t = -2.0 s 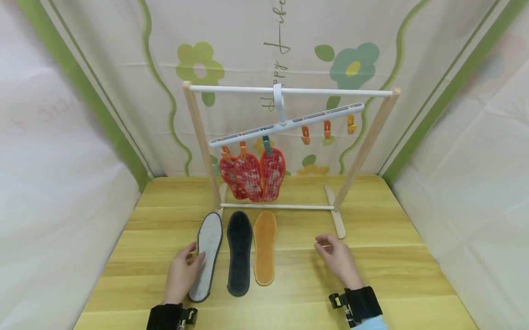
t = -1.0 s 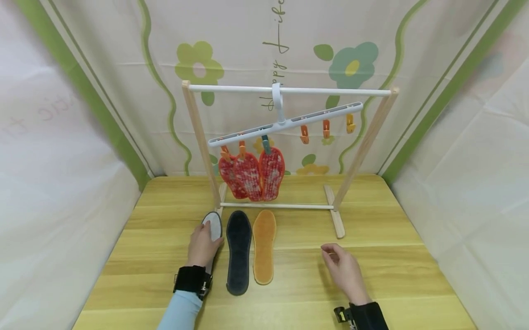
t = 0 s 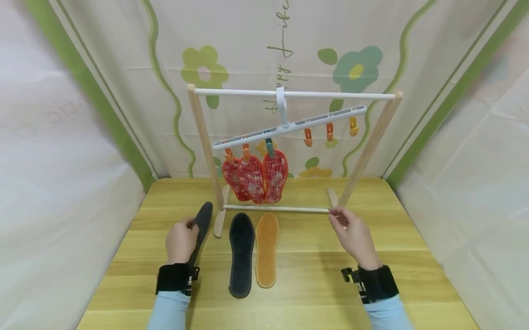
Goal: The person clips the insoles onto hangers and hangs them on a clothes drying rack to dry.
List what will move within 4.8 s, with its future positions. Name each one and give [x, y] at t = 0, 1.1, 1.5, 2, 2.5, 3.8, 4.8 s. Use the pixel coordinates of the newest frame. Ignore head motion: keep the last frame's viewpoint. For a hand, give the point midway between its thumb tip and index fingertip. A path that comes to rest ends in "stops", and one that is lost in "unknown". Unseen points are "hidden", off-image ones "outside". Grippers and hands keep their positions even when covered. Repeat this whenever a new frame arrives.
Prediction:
gray and white insole: [198, 238] [248, 220] [266, 211] [277, 202] [282, 195] [292, 189] [293, 183]
white clip hanger: [288, 127] [288, 127] [287, 128] [278, 130] stops
left hand: [194, 224] [235, 206] [253, 198] [267, 189] [273, 184] [283, 176] [283, 174]
right hand: [331, 215] [311, 139] [304, 131] [295, 135] stops

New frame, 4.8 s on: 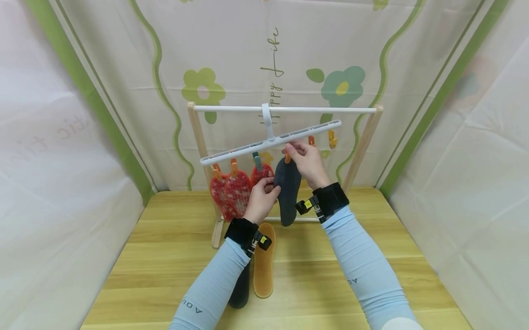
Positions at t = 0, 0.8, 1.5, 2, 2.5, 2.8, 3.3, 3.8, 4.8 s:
gray and white insole: [288, 191] [287, 186] [288, 181] stops
dark navy insole: [241, 289] [241, 289] [241, 289] [241, 289] [241, 289] [241, 289] [241, 289] [241, 289] [225, 247]
left hand: [278, 183] [276, 183] [273, 186] [262, 195] [249, 205] [241, 213] [232, 226] [227, 236] [232, 243]
right hand: [286, 144] [285, 146] [288, 147] [291, 151] [298, 156] [305, 162] [312, 178] [318, 202] [317, 241]

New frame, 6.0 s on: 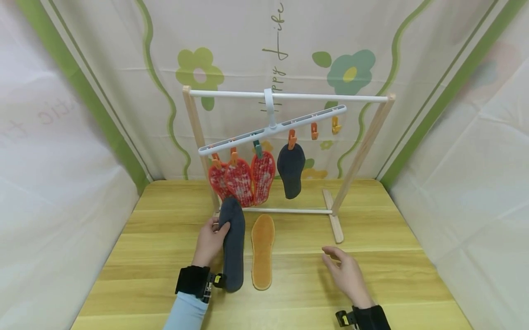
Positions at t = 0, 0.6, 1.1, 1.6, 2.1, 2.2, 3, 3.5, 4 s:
dark navy insole: [233, 243] [239, 238] [248, 237] [251, 234] [262, 227] [265, 227] [283, 221] [292, 209] [294, 203]
white clip hanger: [273, 130] [273, 130] [273, 130] [273, 130] [273, 130] [273, 130] [268, 131] [262, 133] [256, 133]
left hand: [225, 223] [232, 221] [243, 224] [248, 222] [259, 216] [261, 215] [275, 204] [283, 193] [285, 187]
right hand: [324, 254] [324, 256] [324, 247] [333, 205] [326, 138] [323, 132] [305, 130] [299, 135] [293, 137]

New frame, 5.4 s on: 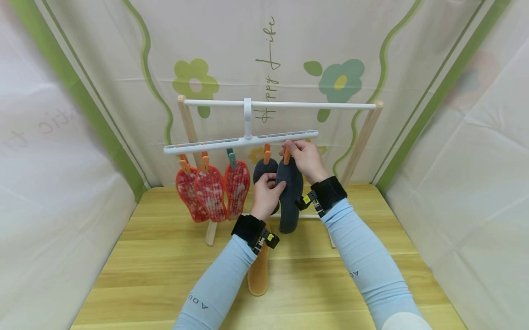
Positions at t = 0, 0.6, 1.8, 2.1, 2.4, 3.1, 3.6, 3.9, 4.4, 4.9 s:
dark navy insole: [289, 194] [289, 191] [290, 181] [291, 181] [291, 181] stops
left hand: [283, 179] [282, 178] [277, 181] [272, 186] [263, 195] [241, 220] [227, 232] [224, 236] [215, 247] [213, 253]
right hand: [284, 143] [283, 146] [286, 143] [288, 145] [290, 148] [301, 155] [310, 189] [308, 214] [304, 245] [304, 256]

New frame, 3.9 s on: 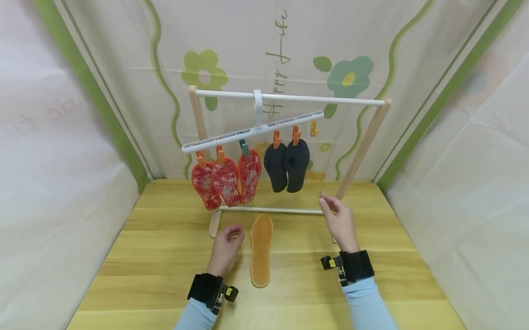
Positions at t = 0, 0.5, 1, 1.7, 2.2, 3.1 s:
left hand: [241, 232] [234, 243] [232, 250] [242, 242] [255, 223] [259, 229]
right hand: [322, 199] [321, 230] [322, 240] [329, 247] [336, 243] [343, 156]

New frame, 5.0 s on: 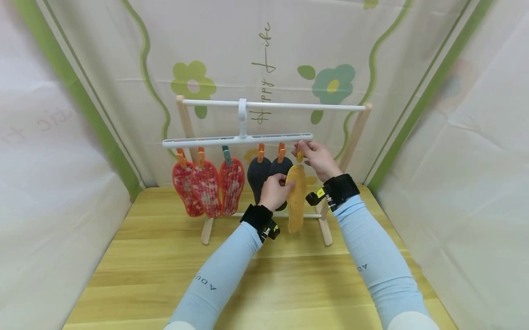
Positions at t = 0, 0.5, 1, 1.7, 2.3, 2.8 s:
orange insole: [296, 197] [300, 195] [301, 192] [302, 187] [302, 184] [301, 182]

